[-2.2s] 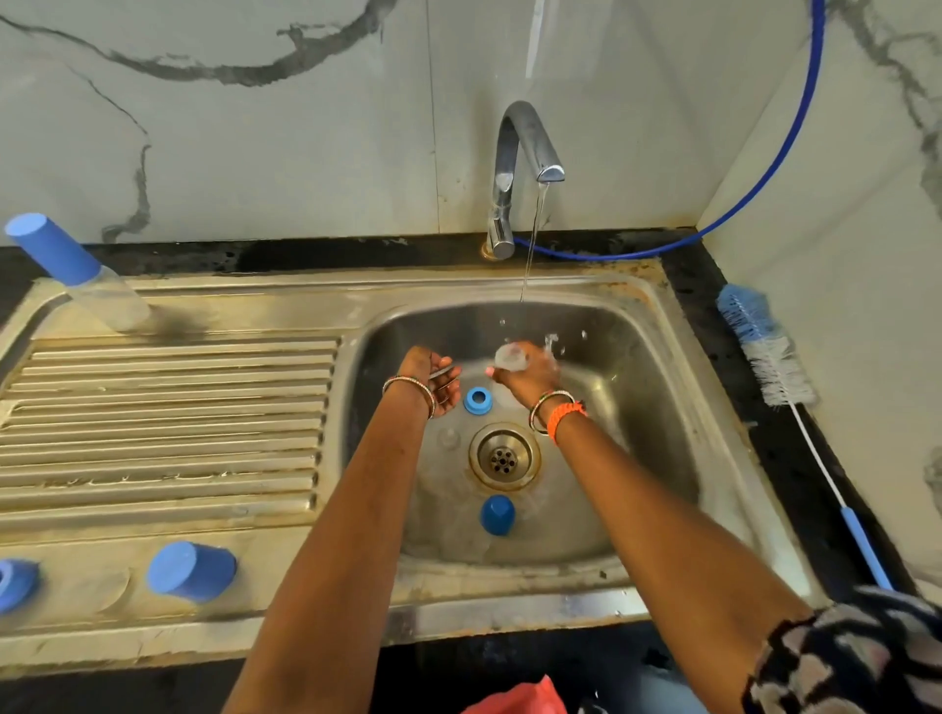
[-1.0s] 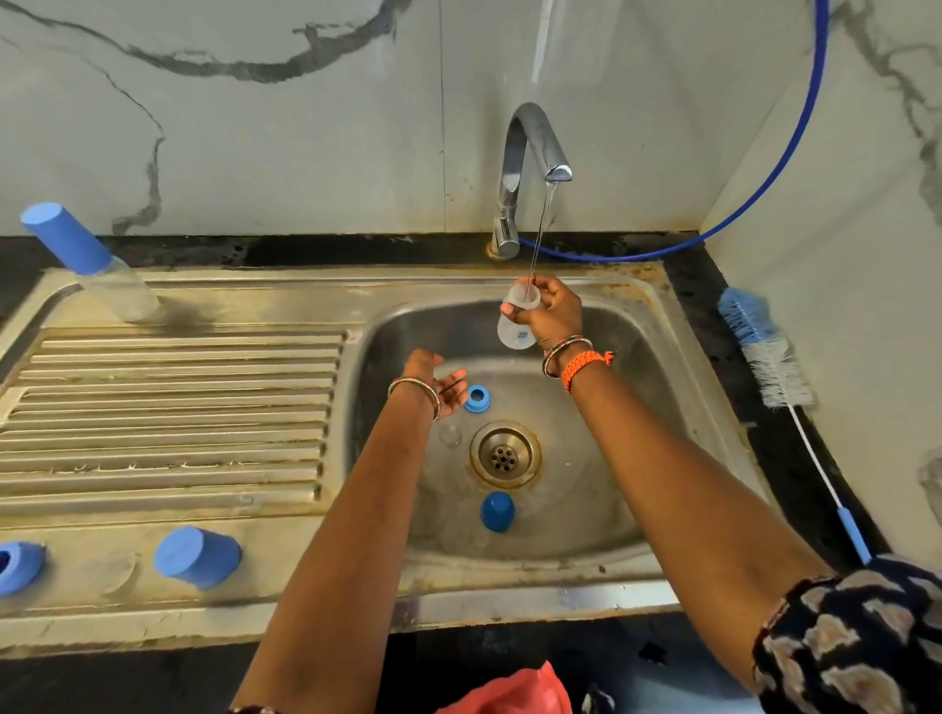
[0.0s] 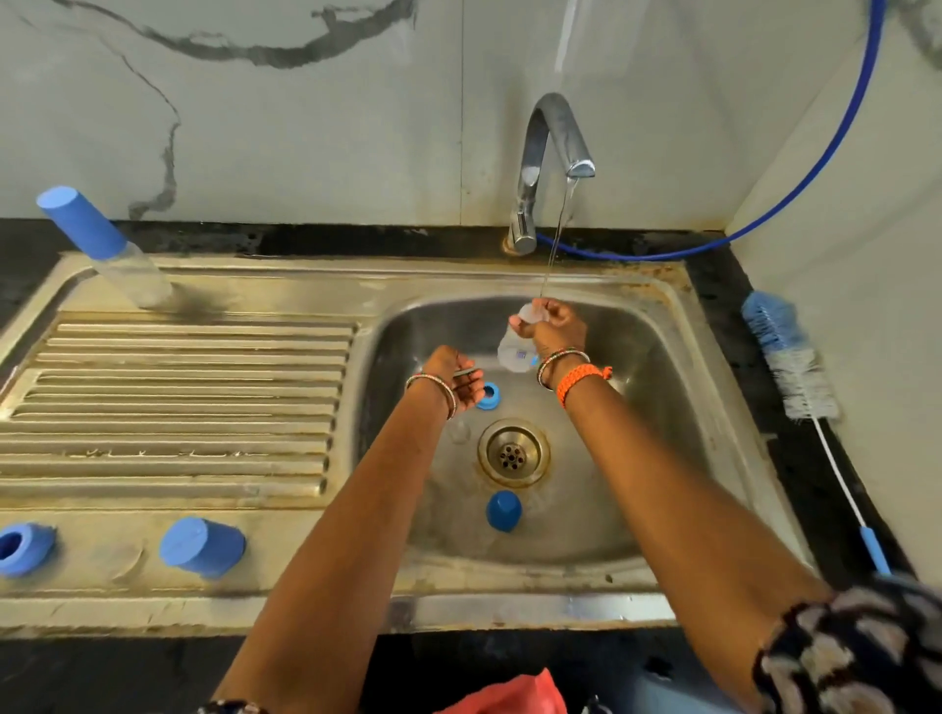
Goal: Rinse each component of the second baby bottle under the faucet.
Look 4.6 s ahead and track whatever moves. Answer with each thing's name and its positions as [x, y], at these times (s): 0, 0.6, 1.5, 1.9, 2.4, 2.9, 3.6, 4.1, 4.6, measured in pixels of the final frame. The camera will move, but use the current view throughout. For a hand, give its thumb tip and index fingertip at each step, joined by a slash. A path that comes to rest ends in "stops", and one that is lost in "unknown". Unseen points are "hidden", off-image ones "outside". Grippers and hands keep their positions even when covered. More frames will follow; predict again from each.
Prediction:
small clear baby bottle: [521, 340] [537, 321] [525, 332] [537, 316] [500, 347] [511, 309] [523, 297] [538, 295] [512, 380]
left hand: [461, 364]/[475, 368] [466, 370]/[482, 371] [465, 375]/[478, 375] [429, 384]/[439, 376] [450, 368]/[464, 366] [476, 317]/[493, 332] [488, 294]/[525, 325] [463, 332]/[479, 336] [489, 369]/[501, 380]
right hand: [511, 316]/[533, 297] [535, 305]/[511, 317] [509, 322]/[539, 302] [521, 324]/[552, 310] [508, 325]/[524, 327] [529, 309]/[510, 314] [499, 286]/[514, 282] [513, 291]/[536, 282] [510, 348]/[504, 387]

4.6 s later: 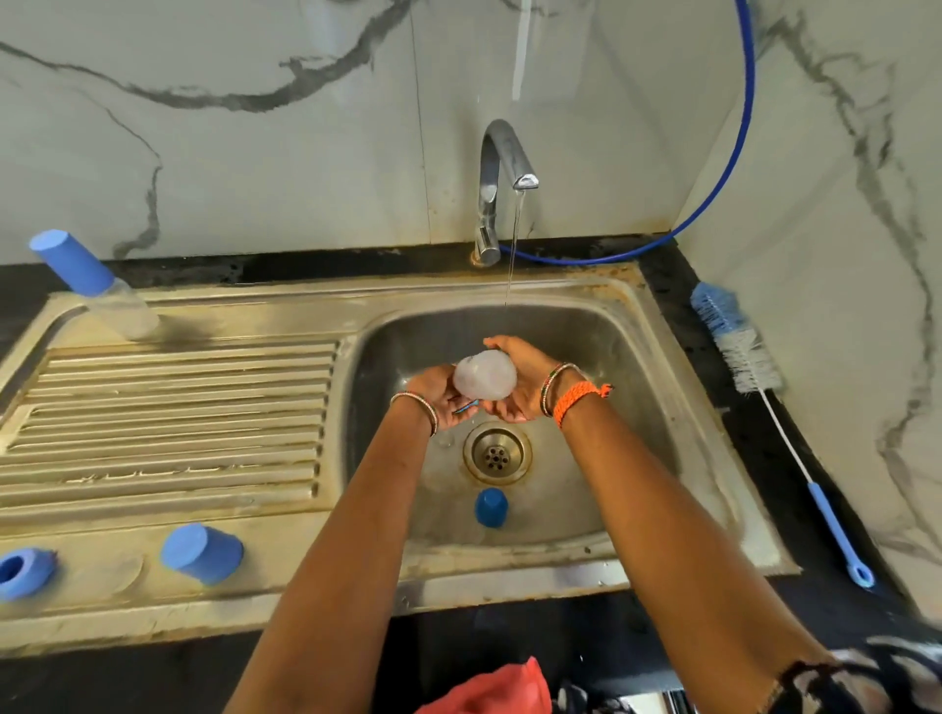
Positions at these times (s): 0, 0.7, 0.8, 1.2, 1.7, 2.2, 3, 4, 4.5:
small clear baby bottle: [484, 375] [261, 363] [142, 378] outside outside outside outside hidden hidden
bright blue bottle collar ring: [468, 400] [468, 400] [468, 400] [468, 400] [468, 400] [468, 400] [468, 400] [479, 394] [508, 287]
left hand: [465, 369]/[476, 378] [142, 390]/[143, 371] outside outside outside outside [375, 343]/[369, 341] [439, 405]/[446, 399] [495, 286]/[508, 288]
right hand: [481, 347]/[478, 383] [256, 372]/[285, 314] [150, 393]/[180, 329] outside outside outside [428, 379]/[412, 380] [480, 397]/[478, 381] [502, 284]/[508, 282]

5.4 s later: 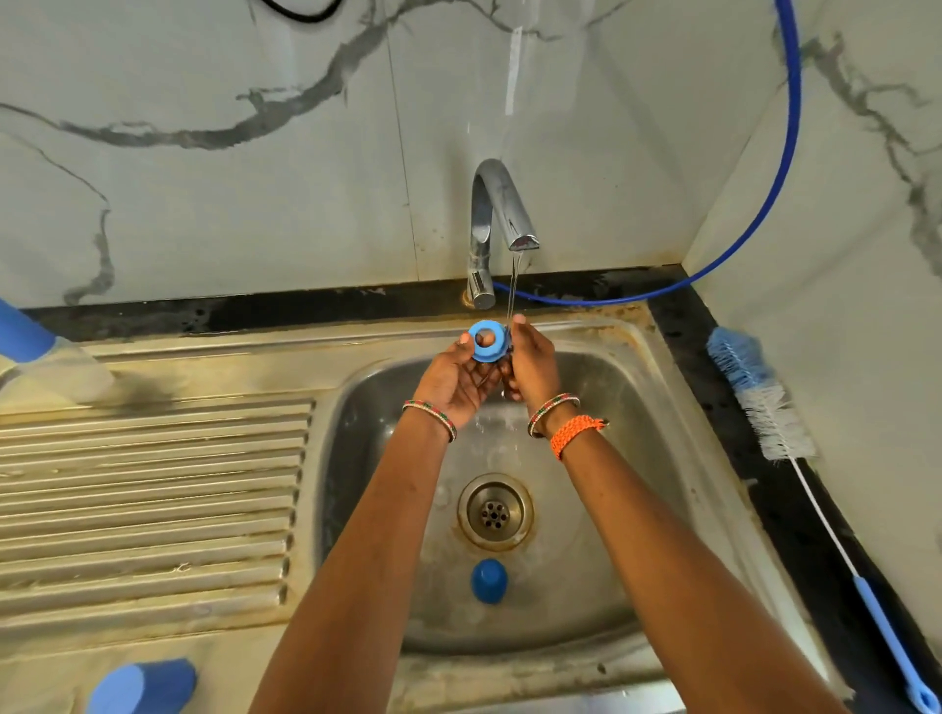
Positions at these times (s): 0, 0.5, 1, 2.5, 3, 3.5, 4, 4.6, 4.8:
bright blue bottle collar ring: [489, 340] [500, 352] [495, 332] [509, 343] [515, 351] [505, 363] [503, 363] [495, 355] [503, 350]
left hand: [473, 335]/[494, 338] [480, 346]/[508, 345] [481, 321]/[486, 316] [500, 346]/[504, 361] [495, 332]/[487, 385] [451, 365]/[456, 356] [486, 365]/[494, 357] [495, 367]/[499, 362] [499, 358]/[500, 352]
right hand: [513, 317]/[491, 336] [514, 376]/[499, 354] [498, 396]/[484, 335] [515, 372]/[509, 320] [511, 354]/[497, 336] [498, 379]/[487, 364] [500, 335]/[494, 353] [492, 338]/[481, 334] [500, 331]/[487, 348]

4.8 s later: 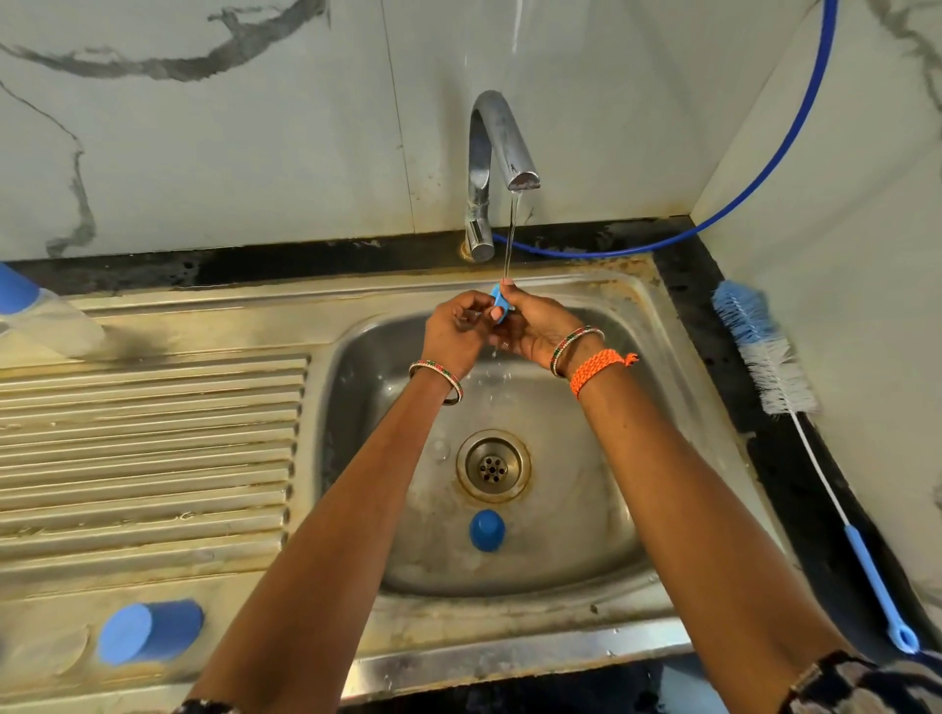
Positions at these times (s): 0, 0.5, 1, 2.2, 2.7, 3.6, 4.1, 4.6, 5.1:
bright blue bottle collar ring: [502, 303] [507, 299] [484, 359] [10, 537] stops
clear silicone bottle nipple: [440, 449] [440, 449] [440, 449] hidden hidden [495, 320] [483, 329] [496, 332] [490, 355]
left hand: [497, 311]/[499, 305] [501, 301]/[506, 306] [426, 333]/[436, 332] outside [376, 388]/[380, 380] [493, 326]/[492, 324] [472, 340]/[471, 309] [447, 369]/[464, 321] [452, 363]/[467, 328]
right hand: [498, 283]/[485, 301] [506, 291]/[497, 279] [464, 366]/[473, 343] [76, 465]/[48, 418] [442, 447]/[434, 423] [505, 320]/[507, 314] [480, 347]/[487, 316] [498, 354]/[503, 328] [485, 370]/[480, 361]

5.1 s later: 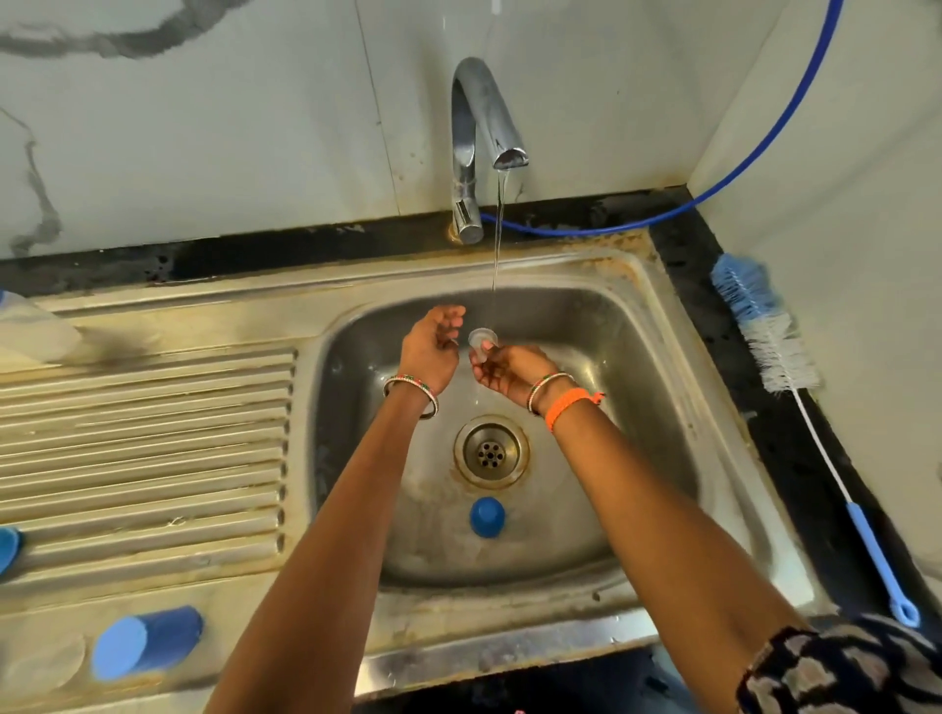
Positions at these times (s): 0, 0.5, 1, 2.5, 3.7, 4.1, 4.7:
clear silicone bottle nipple: [483, 342] [491, 322] [496, 313] hidden [72, 546] stops
dark blue bottle cap: [487, 517] [487, 517] [487, 517] [487, 517] [487, 517] [481, 515] [487, 285]
left hand: [443, 352]/[457, 314] [466, 348]/[472, 317] [475, 329]/[477, 307] [356, 374]/[355, 366] [142, 434]/[168, 405] [427, 440]/[448, 435] [472, 291]/[482, 290]
right hand: [478, 357]/[473, 348] [477, 339]/[490, 316] [490, 313]/[498, 306] [463, 377]/[477, 346] [317, 410]/[304, 404] [474, 532]/[458, 501] [493, 326]/[497, 269]

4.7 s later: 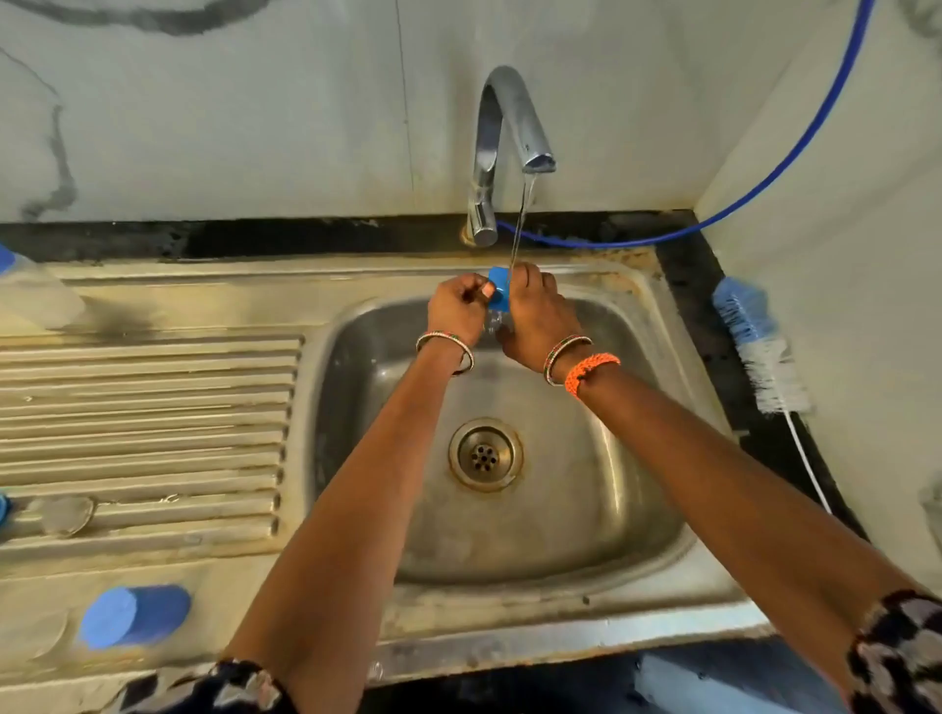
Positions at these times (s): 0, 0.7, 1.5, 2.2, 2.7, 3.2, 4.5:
dark blue bottle cap: [497, 289] [501, 268] [505, 285] [492, 302] [486, 291] [493, 288] [495, 307]
left hand: [483, 292]/[493, 293] [488, 272]/[499, 272] [483, 297]/[498, 275] [472, 289]/[483, 299] [470, 293]/[485, 293] [477, 287]/[486, 270] [458, 331]/[469, 308]
right hand: [502, 328]/[510, 273] [485, 296]/[484, 283] [493, 308]/[507, 266] [499, 292]/[476, 310] [475, 315]/[493, 270] [482, 314]/[485, 276] [471, 323]/[495, 304]

